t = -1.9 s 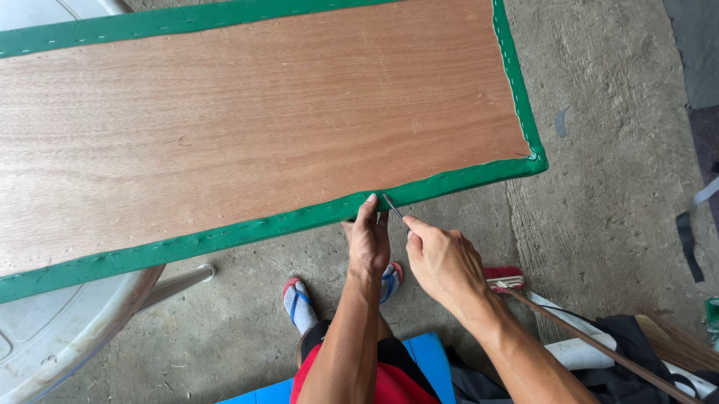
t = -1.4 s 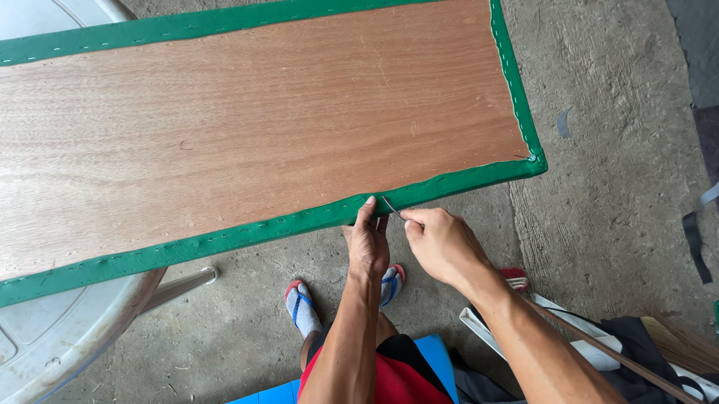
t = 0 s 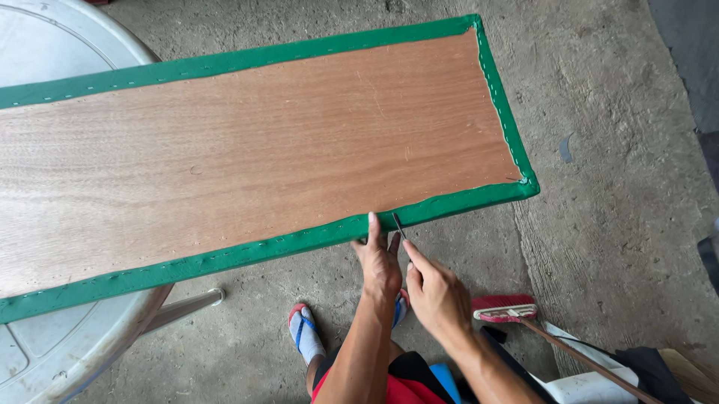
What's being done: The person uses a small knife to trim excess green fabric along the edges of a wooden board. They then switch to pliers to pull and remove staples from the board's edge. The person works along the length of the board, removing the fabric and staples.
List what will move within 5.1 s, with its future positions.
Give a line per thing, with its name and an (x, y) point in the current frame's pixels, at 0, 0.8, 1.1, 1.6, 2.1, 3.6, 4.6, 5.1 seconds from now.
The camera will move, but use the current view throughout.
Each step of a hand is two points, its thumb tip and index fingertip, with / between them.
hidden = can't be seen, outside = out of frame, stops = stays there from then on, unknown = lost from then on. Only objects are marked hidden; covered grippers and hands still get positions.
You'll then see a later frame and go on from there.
wooden board with green fabric edging: (264, 155) (274, 152) (275, 151) (278, 151) (280, 155) (284, 149) (290, 150) (290, 150)
screwdriver-like prying tool: (406, 239) (406, 232) (407, 228) (404, 228) (405, 231) (427, 225) (414, 225) (423, 220)
left hand: (371, 218)/(355, 220) (379, 216)/(360, 210) (382, 216)/(362, 210) (386, 215)/(380, 214) (382, 218)/(371, 212) (398, 213)/(377, 207) stops
right hand: (411, 267)/(407, 242) (414, 248)/(410, 230) (418, 250)/(414, 230) (408, 239)/(407, 233) (409, 260)/(407, 232) (437, 240)/(430, 225) (419, 252)/(418, 226) (426, 239)/(426, 218)

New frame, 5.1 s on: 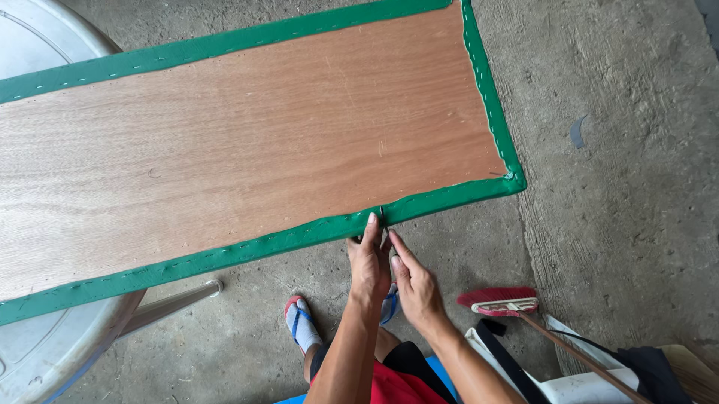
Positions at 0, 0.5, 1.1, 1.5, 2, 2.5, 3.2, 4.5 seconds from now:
screwdriver-like prying tool: (390, 232) (403, 237) (401, 231) (403, 232) (404, 231) (403, 230) (395, 225) (393, 225)
right hand: (393, 254)/(393, 230) (412, 260)/(406, 236) (412, 256)/(405, 230) (411, 253)/(407, 229) (416, 254)/(411, 231) (413, 251)/(408, 228) (402, 234)/(401, 231) (398, 252)/(397, 225)

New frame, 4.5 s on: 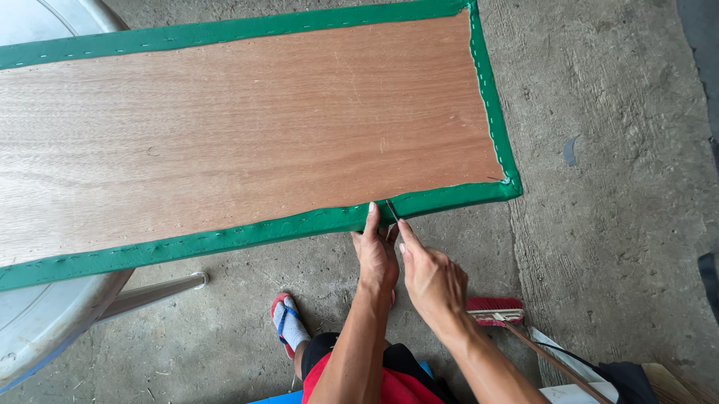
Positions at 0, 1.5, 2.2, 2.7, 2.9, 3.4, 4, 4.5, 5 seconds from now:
wooden board with green fabric edging: (252, 139) (250, 140) (245, 139) (250, 138) (258, 135) (256, 144) (268, 146) (275, 142) (273, 139)
screwdriver-like prying tool: (400, 222) (412, 221) (416, 225) (417, 220) (420, 214) (443, 226) (442, 222) (437, 217) (435, 221)
left hand: (372, 209)/(360, 203) (392, 209)/(370, 205) (385, 210)/(364, 207) (393, 209)/(372, 203) (395, 208)/(376, 201) (416, 214)/(387, 210) (412, 209)/(398, 206) (412, 206)/(410, 208) (416, 204)/(408, 200)
right hand: (404, 249)/(404, 222) (420, 232)/(417, 239) (421, 253)/(418, 226) (419, 246)/(417, 221) (419, 244)/(423, 209) (447, 249)/(445, 226) (449, 243)/(444, 223) (444, 226)/(441, 230) (434, 251)/(438, 223)

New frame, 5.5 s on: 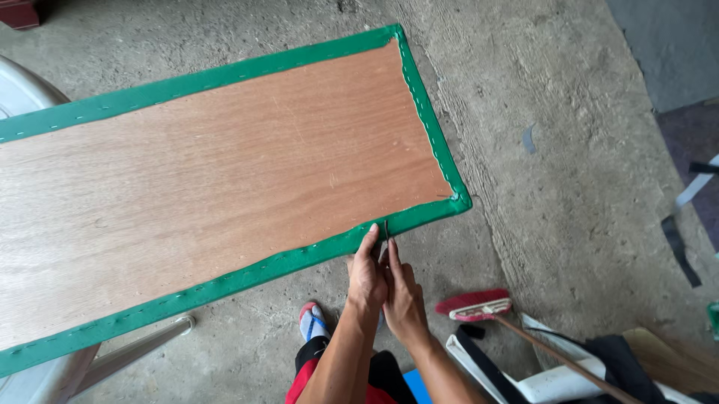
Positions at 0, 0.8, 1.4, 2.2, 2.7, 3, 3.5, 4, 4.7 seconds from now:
wooden board with green fabric edging: (220, 191) (228, 187) (249, 171) (256, 157) (255, 157) (248, 157) stops
screwdriver-like prying tool: (390, 241) (468, 234) (480, 202) (469, 205) (469, 201) (461, 201) (461, 207) (465, 204) (454, 203)
left hand: (373, 230)/(368, 224) (422, 220)/(396, 217) (425, 197)/(410, 196) (428, 196)/(417, 190) (420, 198)/(415, 193) stops
right hand: (381, 280)/(395, 240) (474, 253)/(470, 234) (496, 215)/(481, 201) (490, 223)/(470, 204) (500, 214)/(471, 196) (488, 212)/(463, 197) (481, 230)/(465, 207) (488, 227)/(466, 202) (488, 217)/(459, 202)

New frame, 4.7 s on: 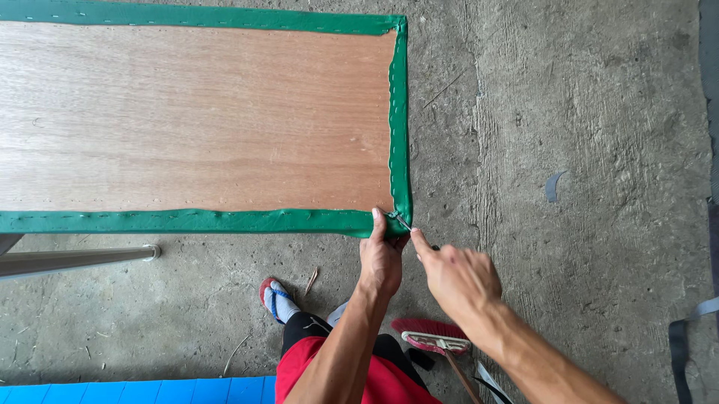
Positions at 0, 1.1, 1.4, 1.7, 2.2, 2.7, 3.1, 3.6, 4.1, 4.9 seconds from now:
screwdriver-like prying tool: (412, 230) (429, 241) (433, 244) (429, 223) (432, 217) (433, 223) (433, 222) (433, 229) (437, 219) (412, 250)
left hand: (374, 210)/(382, 204) (374, 211)/(387, 208) (377, 213)/(387, 207) (381, 214)/(373, 204) (380, 217)/(370, 207) (374, 219)/(371, 212) (377, 221)/(371, 211) (382, 219)/(378, 211) (380, 220)/(377, 209) (375, 220)/(367, 207)
right hand: (442, 257)/(419, 230) (430, 255)/(427, 225) (427, 254)/(429, 232) (446, 242)/(433, 218) (454, 225)/(446, 213) (439, 231)/(432, 222) (447, 228)/(443, 218) (437, 235)/(433, 224) (447, 228)/(443, 217) (422, 274)/(416, 247)

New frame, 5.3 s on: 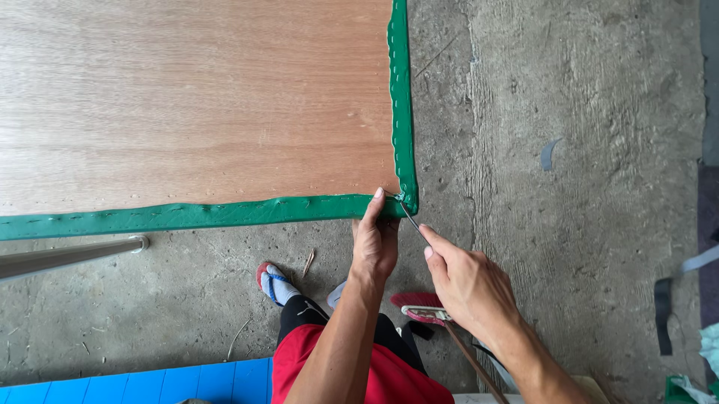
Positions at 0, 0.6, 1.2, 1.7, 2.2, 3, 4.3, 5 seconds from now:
wooden board with green fabric edging: (200, 95) (197, 98) (193, 91) (190, 91) (194, 89) (202, 90) (211, 84) (212, 83)
screwdriver-like prying tool: (421, 229) (413, 225) (408, 238) (418, 224) (412, 221) (408, 214) (427, 219) (421, 217)
right hand: (430, 251)/(426, 228) (420, 244)/(418, 226) (404, 250)/(409, 221) (424, 256)/(424, 226) (420, 249)/(419, 222) (400, 243)/(414, 212) (435, 257)/(428, 219) (441, 248)/(432, 214)

